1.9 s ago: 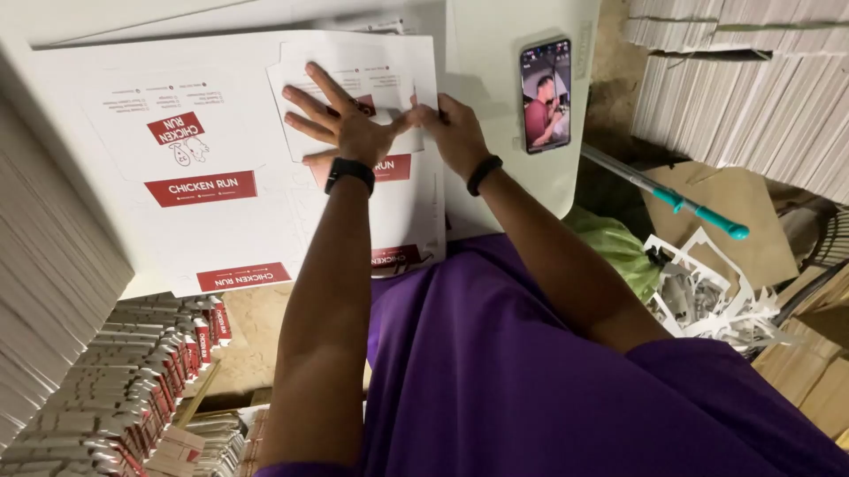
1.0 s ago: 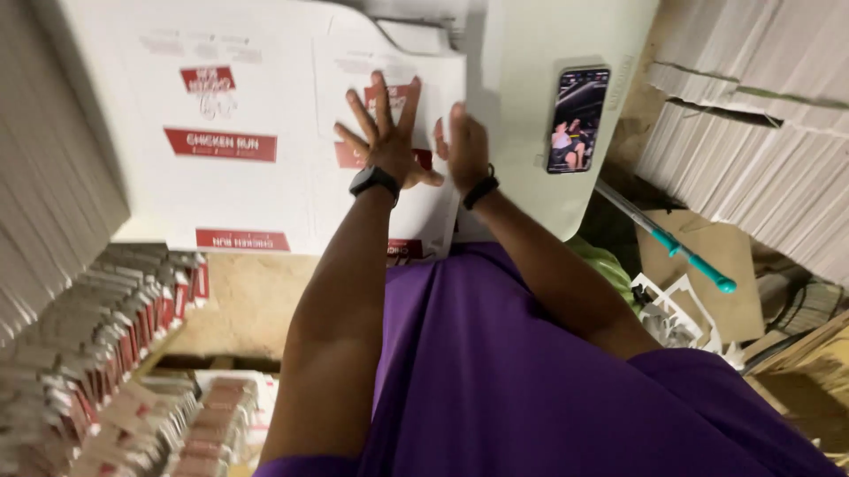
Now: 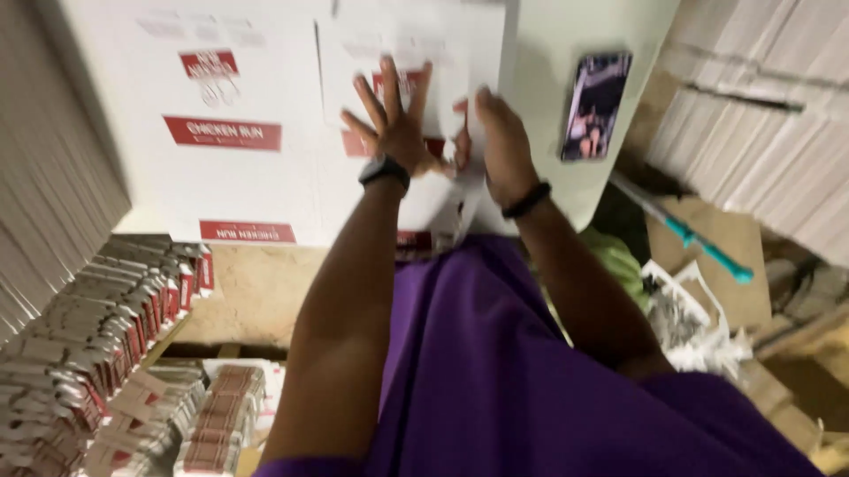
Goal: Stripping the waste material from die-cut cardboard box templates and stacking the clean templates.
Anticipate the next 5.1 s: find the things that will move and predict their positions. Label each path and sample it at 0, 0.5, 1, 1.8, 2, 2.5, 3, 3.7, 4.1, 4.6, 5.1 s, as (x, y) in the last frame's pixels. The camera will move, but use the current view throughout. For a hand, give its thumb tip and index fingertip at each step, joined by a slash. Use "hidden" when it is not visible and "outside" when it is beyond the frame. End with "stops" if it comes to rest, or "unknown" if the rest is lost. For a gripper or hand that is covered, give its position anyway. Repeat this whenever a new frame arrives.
white cardboard waste frame: (312, 133) (300, 136) (308, 145) (295, 113) (273, 113) (290, 108) (293, 115) (270, 123) (261, 157) (233, 156) (289, 144)
bunch of Chicken Run box templates: (223, 134) (223, 134) (223, 134) (212, 120) (175, 119) (207, 113) (210, 111) (179, 119) (177, 114) (138, 117) (196, 148)
left hand: (453, 177)/(424, 70) (409, 145)/(402, 73) (314, 53)/outside (290, 71)/(272, 54) (279, 106)/(257, 112) (306, 22)/outside (312, 19)/outside (278, 131)/(282, 127) (277, 192)/(270, 187) (243, 150)/(224, 152) (290, 111)/outside
right hand: (483, 93)/(458, 115) (421, 107)/(416, 111) (356, 157)/(369, 143) (319, 124)/(344, 162) (320, 129)/(343, 158) (315, 128)/(336, 156) (311, 127)/(335, 155) (338, 134)/(348, 154) (329, 138)/(342, 159) (328, 136)/(342, 159) (315, 201)/(333, 220)

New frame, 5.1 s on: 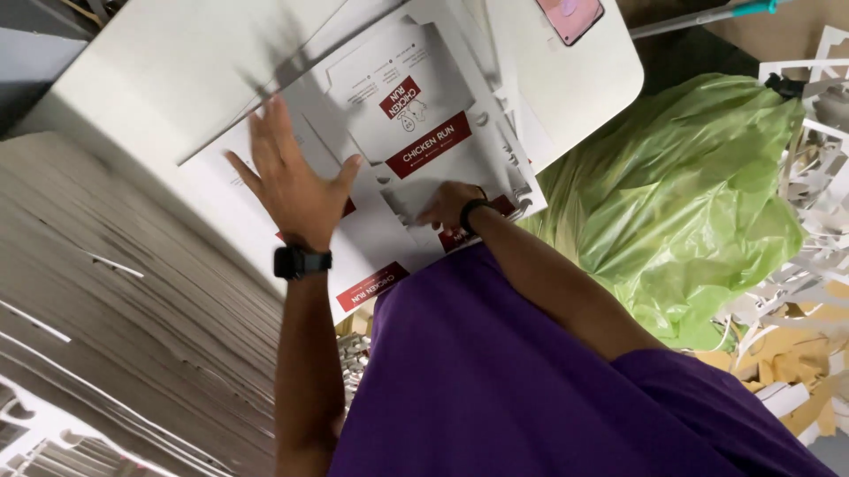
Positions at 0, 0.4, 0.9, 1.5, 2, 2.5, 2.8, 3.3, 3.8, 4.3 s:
white cardboard waste frame: (363, 179) (366, 179) (386, 181) (401, 184) (394, 180) (397, 171) stops
bunch of Chicken Run box templates: (428, 146) (427, 146) (448, 142) (456, 136) (451, 131) stops
bunch of Chicken Run box templates: (316, 223) (315, 219) (342, 226) (359, 237) (357, 229) stops
left hand: (351, 160)/(281, 107) (402, 279)/(403, 289) (434, 260)/(434, 263) (467, 253)/(464, 255) (465, 231)/(469, 234) (492, 213)/(492, 221) (492, 219)/(492, 229) (489, 219)/(489, 234) (492, 231)/(496, 241) (451, 242)/(459, 246)
right hand: (411, 225)/(433, 230) (414, 223)/(435, 225) (449, 220)/(473, 226) (461, 232)/(486, 222) (460, 231)/(488, 223) (474, 239)/(503, 214) (470, 241)/(498, 218) (469, 241)/(494, 221) (465, 238)/(491, 217) (471, 237)/(495, 211)

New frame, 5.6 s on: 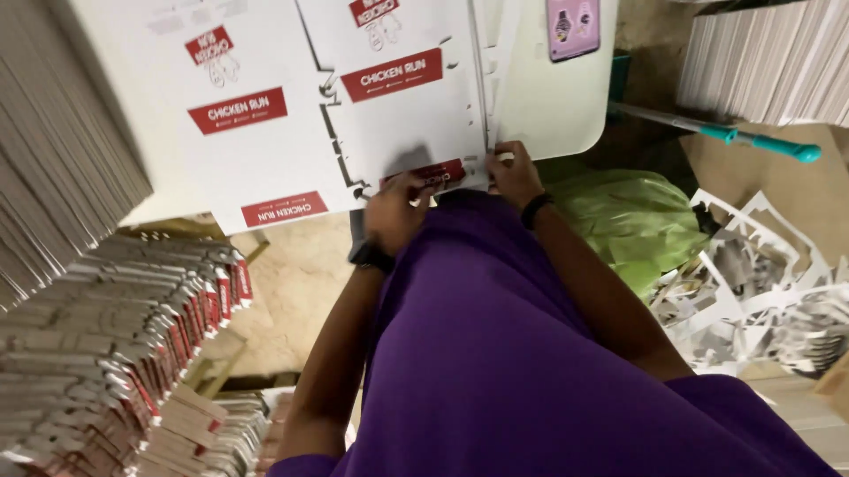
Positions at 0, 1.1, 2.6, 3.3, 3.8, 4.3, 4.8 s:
white cardboard waste frame: (308, 95) (307, 95) (303, 90) (309, 71) (298, 70) (273, 76) (273, 76)
bunch of Chicken Run box templates: (393, 77) (393, 77) (396, 74) (684, 54) (714, 86) (302, 84) outside
left hand: (429, 191)/(424, 185) (464, 210)/(471, 155) (320, 180)/(320, 162) (420, 167)/(435, 157) (500, 149)/(494, 108) (225, 429)/(152, 358) outside
right hand: (488, 155)/(497, 150) (466, 169)/(459, 143) (448, 141)/(456, 144) (734, 148)/(745, 162) (759, 208)/(813, 238) (567, 179)/(556, 127) (345, 229)/(320, 207)

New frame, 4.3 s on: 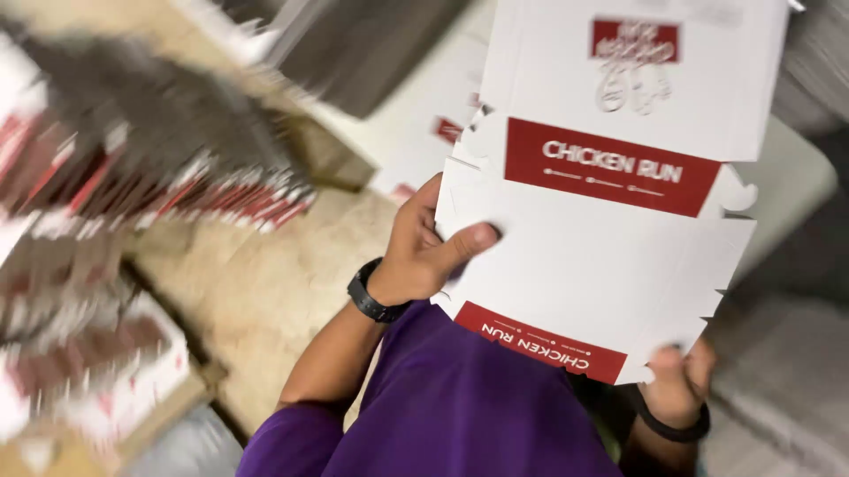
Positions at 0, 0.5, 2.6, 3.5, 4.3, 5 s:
white cardboard waste frame: (484, 126) (484, 126) (484, 126) (525, 159) (535, 130) (548, 112)
bunch of Chicken Run box templates: (610, 170) outside hidden hidden hidden hidden
left hand: (488, 235)/(489, 178) outside (319, 92)/(308, 131) (483, 175)/(533, 113) (491, 174)/(530, 119) (492, 175)/(523, 127)
right hand: (660, 333)/(671, 306) (561, 234)/(544, 216) (599, 271)/(614, 261) (530, 117)/(544, 138) (555, 102)/(525, 124) (554, 102)/(517, 131)

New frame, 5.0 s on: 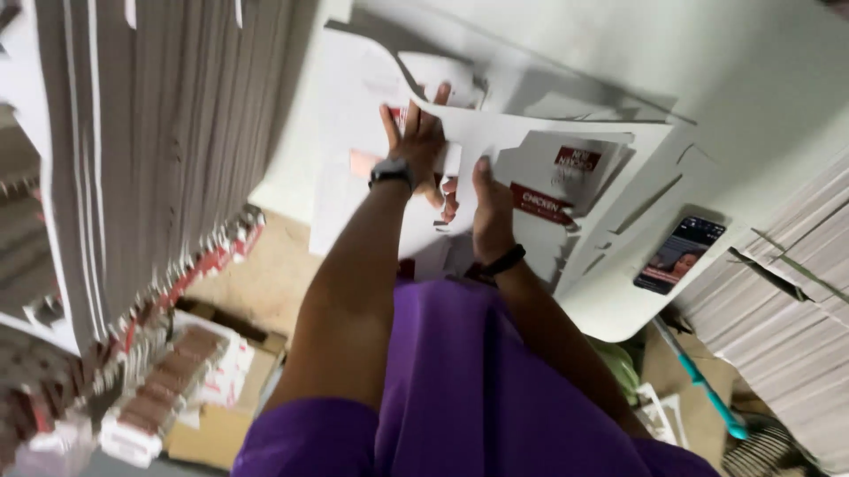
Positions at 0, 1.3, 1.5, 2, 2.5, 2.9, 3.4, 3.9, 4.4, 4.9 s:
white cardboard waste frame: (478, 172) (489, 184) (483, 184) (466, 187) (464, 191) (461, 182) (474, 174) (473, 176) (492, 192) (482, 196)
bunch of Chicken Run box templates: (391, 170) (391, 170) (391, 170) (391, 170) (391, 170) (391, 170) (391, 170) (391, 170) (414, 198) (413, 199)
left hand: (438, 211)/(458, 122) (371, 103)/(351, 90) (367, 110)/(351, 101) (356, 87)/(347, 116) (345, 111)/(363, 133) (331, 124)/(353, 164) (313, 145)/(328, 189) (312, 184)/(299, 164) (350, 235)/(339, 228) (365, 233)/(344, 232)
right hand: (482, 158)/(447, 193) (404, 130)/(411, 151) (356, 131)/(372, 150) (355, 111)/(371, 134) (373, 144)/(374, 163) (348, 188)/(363, 208) (355, 189)/(370, 208) (349, 189)/(366, 210) (375, 202)/(382, 215) (366, 261)/(381, 267)

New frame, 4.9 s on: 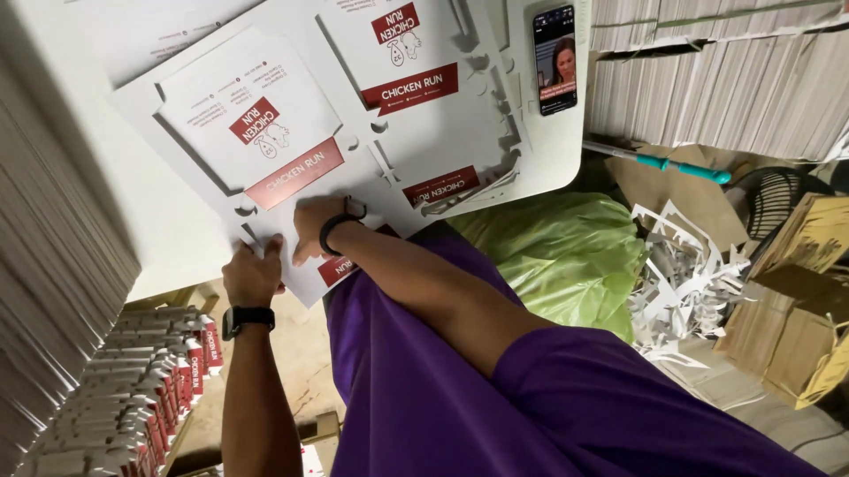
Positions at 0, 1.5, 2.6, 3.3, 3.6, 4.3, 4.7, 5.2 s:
white cardboard waste frame: (361, 133) (365, 110) (363, 115) (361, 127) (356, 122) (354, 121) (331, 138) (333, 134)
bunch of Chicken Run box templates: (295, 174) (269, 170) stops
left hand: (280, 240)/(262, 256) (306, 262)/(305, 272) (313, 270)/(310, 279) (281, 264)/(290, 278) (290, 263)/(296, 280) (285, 269)/(297, 281) (313, 281)/(320, 310) (257, 295)/(280, 273)
right hand: (291, 259)/(311, 255) (283, 262)/(309, 256) (267, 287)/(304, 270) (277, 282)/(310, 261) (279, 271)/(308, 255) (287, 266)/(303, 257) (286, 269)/(301, 248) (301, 258)/(333, 250)

